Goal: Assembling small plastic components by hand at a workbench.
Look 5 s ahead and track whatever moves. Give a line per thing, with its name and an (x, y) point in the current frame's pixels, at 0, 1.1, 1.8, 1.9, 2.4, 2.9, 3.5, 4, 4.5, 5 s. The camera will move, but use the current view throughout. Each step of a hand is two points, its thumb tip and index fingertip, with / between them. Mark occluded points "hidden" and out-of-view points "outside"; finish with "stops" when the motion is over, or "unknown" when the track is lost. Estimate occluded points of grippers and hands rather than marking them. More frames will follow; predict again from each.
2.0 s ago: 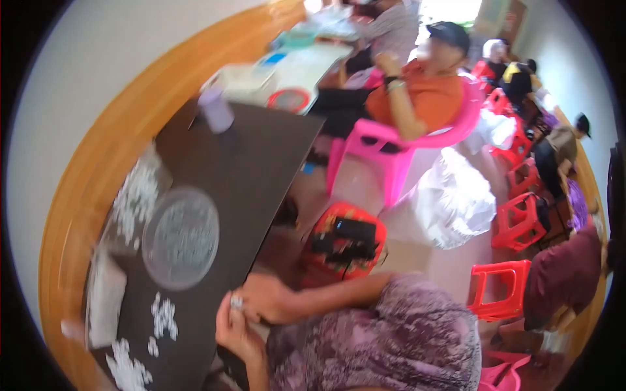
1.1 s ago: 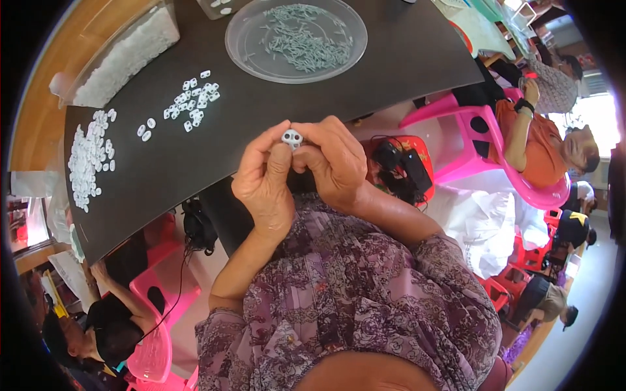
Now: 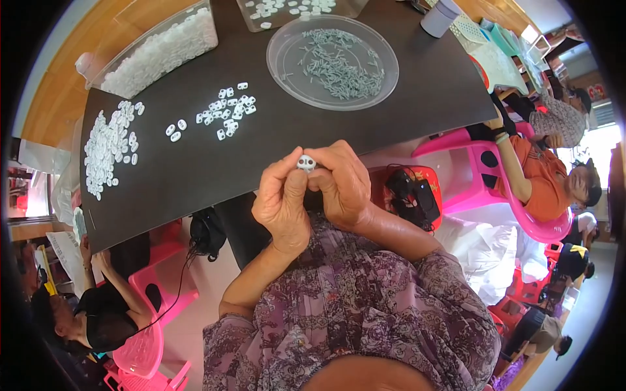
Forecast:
white two-hole plastic cord lock: (306, 163) (291, 158) (296, 169) (296, 171) (289, 182) (288, 169) (284, 171) (283, 175) (282, 173) (287, 171)
left hand: (299, 173)/(295, 152) (296, 168)/(286, 145) (298, 177)/(291, 158) (297, 179)/(290, 160) (292, 189)/(289, 172) (287, 178)/(281, 166) (284, 181)/(276, 162) (284, 182)/(279, 162) (280, 179)/(278, 163) (281, 175)/(280, 160)
right hand: (310, 172)/(313, 153) (303, 166)/(302, 157) (308, 168)/(305, 169) (307, 170)/(304, 171) (298, 177)/(299, 183) (298, 171)/(296, 171) (294, 169)/(294, 172) (295, 172)/(293, 176) (291, 183)/(292, 171) (296, 182)/(293, 163)

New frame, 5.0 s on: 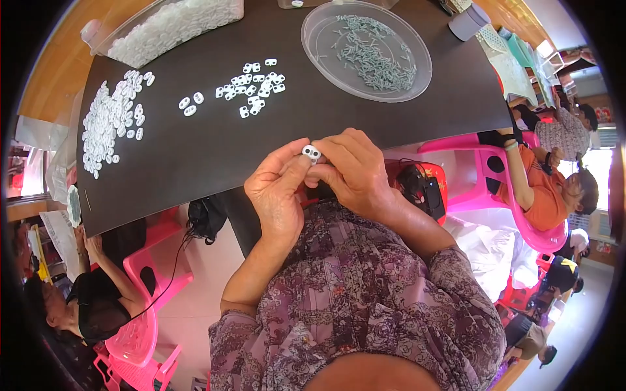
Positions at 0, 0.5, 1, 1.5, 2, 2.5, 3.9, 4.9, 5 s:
white two-hole plastic cord lock: (311, 153) (316, 155) (313, 159) (313, 169) (312, 170) (304, 166) stops
left hand: (304, 157)/(303, 141) (309, 158)/(308, 142) (308, 163)/(307, 144) (312, 172)/(309, 153) (311, 173)/(311, 155) (296, 166)/(298, 153) stops
right hand: (318, 165)/(319, 146) (318, 167)/(324, 149) (317, 169)/(321, 150) (321, 167)/(320, 164) (320, 165)/(317, 169) (309, 173)/(307, 161) (307, 181)/(308, 160) (308, 180)/(311, 154) (307, 180)/(310, 154)

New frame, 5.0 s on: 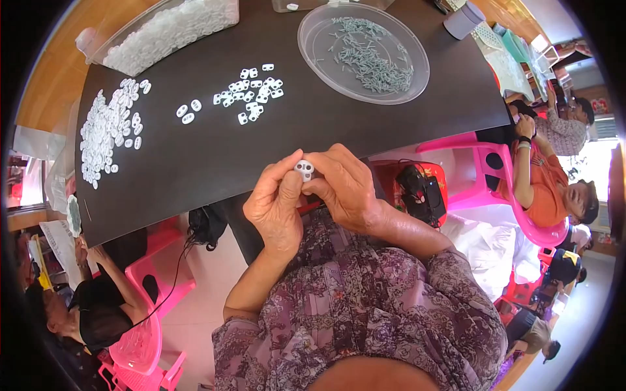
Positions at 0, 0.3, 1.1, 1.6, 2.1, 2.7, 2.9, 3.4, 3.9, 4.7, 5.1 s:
white two-hole plastic cord lock: (304, 169) (305, 169) (310, 168) (313, 157) (312, 150) hidden hidden hidden hidden hidden hidden
left hand: (296, 175)/(295, 156) (294, 176)/(294, 156) (302, 173)/(302, 157) (297, 156)/(301, 146) (294, 158)/(294, 138) (176, 132)/(171, 118) (186, 122)/(187, 107) (226, 113)/(228, 100) (221, 106)/(225, 102) (278, 130)/(268, 109) (276, 138)/(280, 134)
right hand: (308, 183)/(310, 158) (305, 181)/(308, 156) (311, 174)/(314, 156) (317, 163)/(315, 151) (322, 160)/(323, 150) outside outside (397, 92)/(398, 84) (363, 125)/(365, 115) (290, 136)/(286, 137) (295, 138)/(290, 137)

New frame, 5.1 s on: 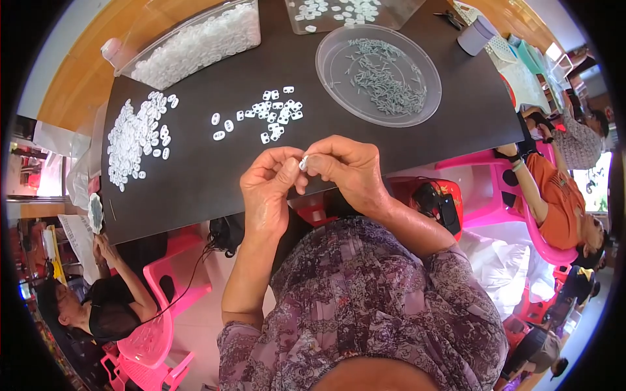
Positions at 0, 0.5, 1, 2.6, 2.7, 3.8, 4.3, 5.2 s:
white oval cord lock shell: (229, 125) (229, 125) (229, 125) (229, 125) (229, 125) (229, 125) (229, 125) (259, 149)
flat white two-hole insert: (303, 164) (303, 164) (303, 165) (308, 174) (307, 174) (293, 175) (249, 175) (243, 178)
small metal spring: hidden hidden hidden (313, 173) (313, 173) (296, 173) (252, 169) (247, 173)
left hand: (295, 159)/(299, 154) (296, 162)/(297, 158) (300, 163)/(302, 159) (310, 176)/(310, 172) (310, 176)/(310, 172) (296, 176)/(296, 173) (248, 176)/(251, 169) (242, 177)/(246, 170)
right hand: (312, 159)/(308, 158) (321, 155)/(320, 151) (342, 83)/(341, 79) (319, 171)/(319, 161) (319, 171)/(319, 162) (303, 173)/(304, 168) (263, 145)/(253, 136) (258, 146)/(260, 140)

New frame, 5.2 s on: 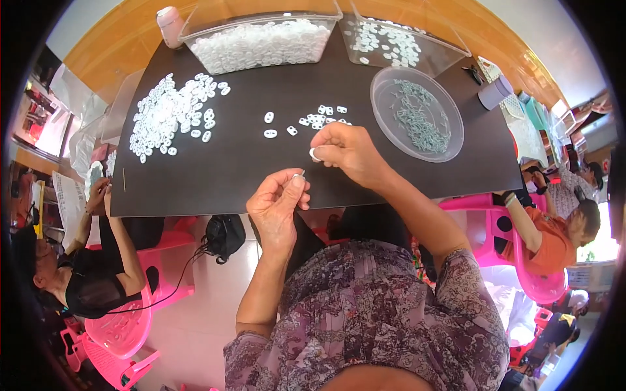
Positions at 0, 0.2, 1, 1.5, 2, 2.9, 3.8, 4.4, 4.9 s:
white oval cord lock shell: (315, 154) (329, 157) (336, 169) (336, 170) (339, 172) (339, 171) (351, 179) (346, 181) (345, 183)
flat white two-hole insert: (297, 177) (316, 175) (332, 178) (333, 178) (334, 182) (336, 179) (351, 186) (347, 187) (345, 189)
small metal spring: (302, 173) (320, 170) hidden hidden (336, 179) hidden hidden hidden hidden
left hand: (298, 176)/(300, 170) (316, 174)/(316, 169) (332, 177)/(332, 177) (333, 177)/(334, 177) (336, 181)/(333, 170) (335, 175)/(333, 160) (343, 182)/(341, 169) (340, 185)/(339, 173) (336, 188)/(338, 176)
right hand: (315, 152)/(315, 147) (332, 157)/(328, 151) (344, 169)/(339, 163) (342, 172)/(339, 166) (346, 173)/(341, 167) (343, 189)/(343, 170) (353, 191)/(358, 176) (348, 191)/(351, 175) (344, 192)/(350, 178)

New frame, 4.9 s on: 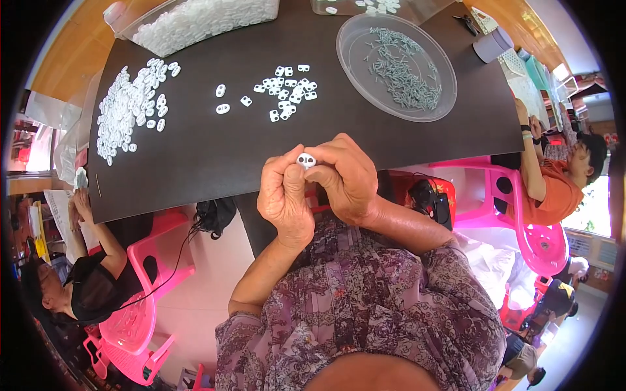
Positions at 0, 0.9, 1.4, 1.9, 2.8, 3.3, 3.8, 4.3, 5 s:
white oval cord lock shell: (306, 159) (303, 165) (298, 166) (296, 167) outside hidden hidden hidden hidden
flat white two-hole insert: (307, 165) (303, 169) (300, 172) (296, 171) outside hidden hidden hidden hidden
flat white two-hole insert: (246, 101) (246, 101) (246, 101) (246, 101) (246, 101) (246, 101) hidden hidden (277, 136)
left hand: (295, 166)/(298, 150) (290, 168)/(297, 160) (283, 171)/(292, 160) (286, 175)/(289, 161) (215, 116)/(215, 105) (242, 107)/(240, 99) (243, 101)/(245, 96) (247, 98)/(249, 89) (276, 133)/(279, 136)
right hand: (307, 169)/(311, 152) (301, 171)/(309, 157) (295, 175)/(300, 159) (292, 174)/(301, 159) outside (382, 47)/(379, 38) (403, 81)/(402, 74) (385, 78)/(383, 73) (292, 146)/(291, 140)

